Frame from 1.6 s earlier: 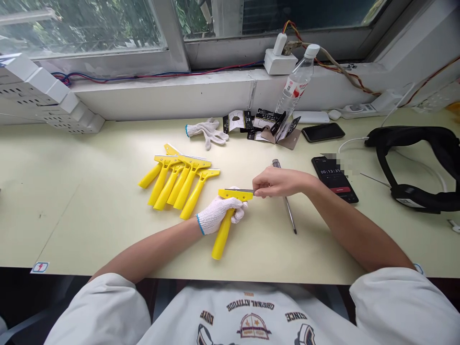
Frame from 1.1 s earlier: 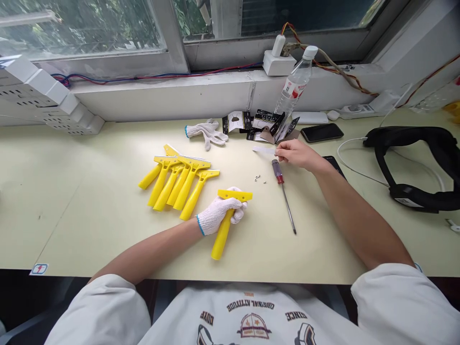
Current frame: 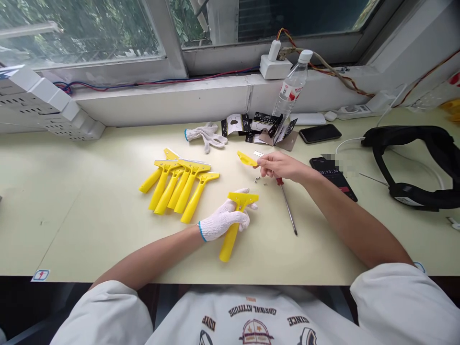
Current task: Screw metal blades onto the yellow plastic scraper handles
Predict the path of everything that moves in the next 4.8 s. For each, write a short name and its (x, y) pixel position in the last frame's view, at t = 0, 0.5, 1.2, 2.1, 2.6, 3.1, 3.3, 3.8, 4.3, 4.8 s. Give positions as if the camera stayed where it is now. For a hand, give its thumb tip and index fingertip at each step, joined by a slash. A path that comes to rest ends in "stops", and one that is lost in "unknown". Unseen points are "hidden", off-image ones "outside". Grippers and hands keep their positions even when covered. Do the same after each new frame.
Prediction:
yellow scraper handle: (234, 227) (238, 213) (231, 180) (224, 168) stops
yellow scraper with blade: (197, 195) (197, 195) (197, 195) (203, 181) (201, 196) (232, 226) (233, 221) stops
screwdriver with purple and red handle: (283, 193) (283, 193) (283, 193) (283, 193) (283, 190) (308, 150) (308, 144) (300, 151) (277, 157) (274, 160)
left hand: (248, 219)/(254, 189) (251, 209)/(252, 190) (239, 212)/(254, 202) (214, 190)/(207, 176) (208, 191)/(212, 180) (243, 220)/(252, 199) (242, 213)/(252, 197) (247, 217)/(238, 207) (247, 217)/(246, 202) (245, 216)/(246, 202)
right hand: (255, 162)/(258, 170) (248, 179)/(250, 184) (249, 167)/(241, 155) (264, 164)/(263, 161) (279, 175)/(276, 168) (323, 112)/(318, 119) (336, 106)/(331, 110) (327, 117)/(322, 118) (295, 132)/(298, 131) (295, 138)/(294, 132)

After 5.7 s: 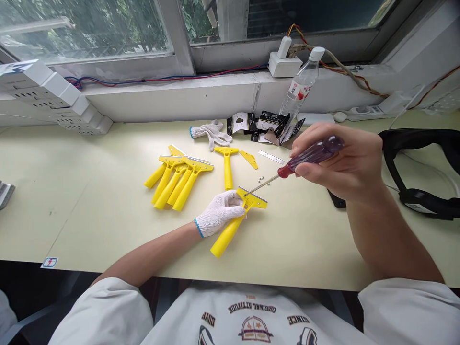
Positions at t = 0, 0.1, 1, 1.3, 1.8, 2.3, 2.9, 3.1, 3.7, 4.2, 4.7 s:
screwdriver with purple and red handle: (285, 172) (283, 172) (292, 175) (288, 169) (290, 172) (294, 180) (292, 177) (294, 177) (295, 181) (297, 183) (298, 184)
right hand: (289, 170)/(296, 153) (294, 174)/(300, 148) (319, 173)/(319, 181) (299, 152)/(301, 151) (307, 160)/(302, 150) (310, 179)/(309, 165) (307, 177)/(305, 163) (311, 161)/(316, 164) (320, 171)/(311, 169) (315, 170)/(313, 166) (317, 174)/(319, 176)

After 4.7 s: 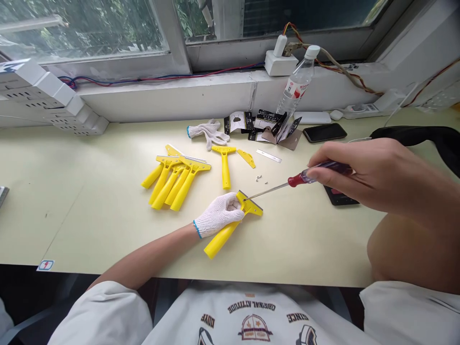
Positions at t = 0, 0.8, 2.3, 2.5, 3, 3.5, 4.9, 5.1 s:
screwdriver with purple and red handle: (294, 181) (290, 181) (291, 176) (292, 172) (293, 169) (284, 187) stops
right hand: (312, 171)/(315, 174) (322, 182)/(304, 177) (309, 169)/(311, 161) (318, 173)/(320, 156) (289, 142)/(295, 137) (262, 164)/(269, 167) (262, 173)/(263, 172) (262, 170)/(263, 171)

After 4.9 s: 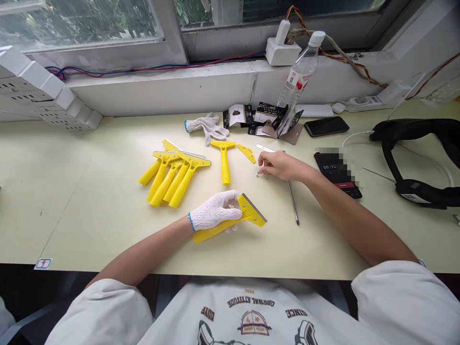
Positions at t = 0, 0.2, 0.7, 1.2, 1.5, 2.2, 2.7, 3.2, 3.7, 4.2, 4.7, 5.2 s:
yellow scraper with blade: (227, 220) (227, 221) (225, 218) (225, 218) (225, 216) (226, 216) (224, 214) (224, 215) (219, 211) (220, 212) (224, 214) (223, 213)
screwdriver with purple and red handle: (290, 186) (290, 186) (290, 186) (290, 186) (290, 186) (290, 186) (290, 186) (290, 186) (290, 186) (285, 178) (294, 153) (300, 172)
left hand: (245, 215)/(246, 208) (246, 214)/(245, 207) (244, 205)/(241, 203) (246, 206)/(240, 204) (243, 203)/(242, 202) (244, 203)/(239, 197) (242, 203)/(238, 195) (240, 205)/(238, 199) (238, 205)/(233, 208) (239, 205)/(228, 215) (241, 207)/(233, 217) (241, 203)/(242, 209)
right hand: (261, 169)/(263, 168) (262, 165)/(263, 166) (248, 195)/(246, 201) (247, 195)/(240, 202) (251, 189)/(246, 195) (244, 190)/(244, 195) (244, 190)/(244, 195) (246, 189)/(244, 198) (269, 173)/(269, 171) (281, 169)/(291, 173) (299, 172)/(296, 176) (289, 189)/(304, 182)

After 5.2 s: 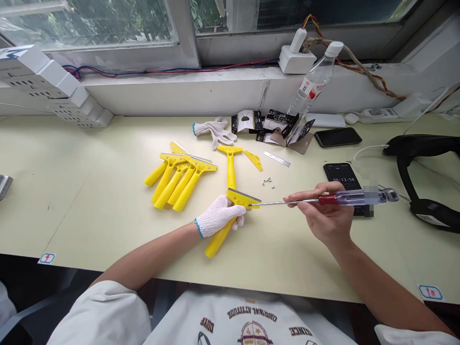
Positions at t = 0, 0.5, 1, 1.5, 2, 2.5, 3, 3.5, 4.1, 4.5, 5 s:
screwdriver with purple and red handle: (323, 199) (324, 198) (322, 193) (321, 191) (328, 206) (330, 212) (328, 209) (321, 203) (311, 199) hidden (322, 197)
left hand: (247, 212)/(247, 218) (246, 209)/(250, 210) (246, 209)/(249, 211) (246, 210)/(246, 215) (245, 212)/(242, 221) (244, 211)/(244, 219) (243, 213)/(244, 216) (243, 212)/(244, 212) (244, 204)/(247, 201) (240, 203)/(244, 210) (241, 206)/(246, 212)
right hand: (299, 203)/(315, 196) (300, 201)/(316, 195) (300, 196)/(315, 190) (300, 194)/(315, 187) (300, 206)/(317, 198) (296, 212)/(316, 205) (294, 210)/(311, 206) (323, 198)/(304, 193) (291, 207)/(301, 197) (283, 194)/(295, 192) (319, 211)/(310, 217)

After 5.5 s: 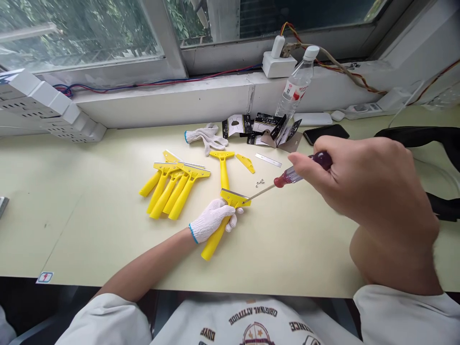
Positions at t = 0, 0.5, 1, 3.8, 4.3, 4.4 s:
screwdriver with purple and red handle: (281, 180) (284, 189) (280, 185) (272, 194) (273, 203) (272, 197)
right hand: (288, 158)/(335, 175) (297, 178)/(320, 189) (305, 184)/(297, 181) (288, 210)/(277, 192) (294, 216)/(273, 215) (291, 220)/(268, 210)

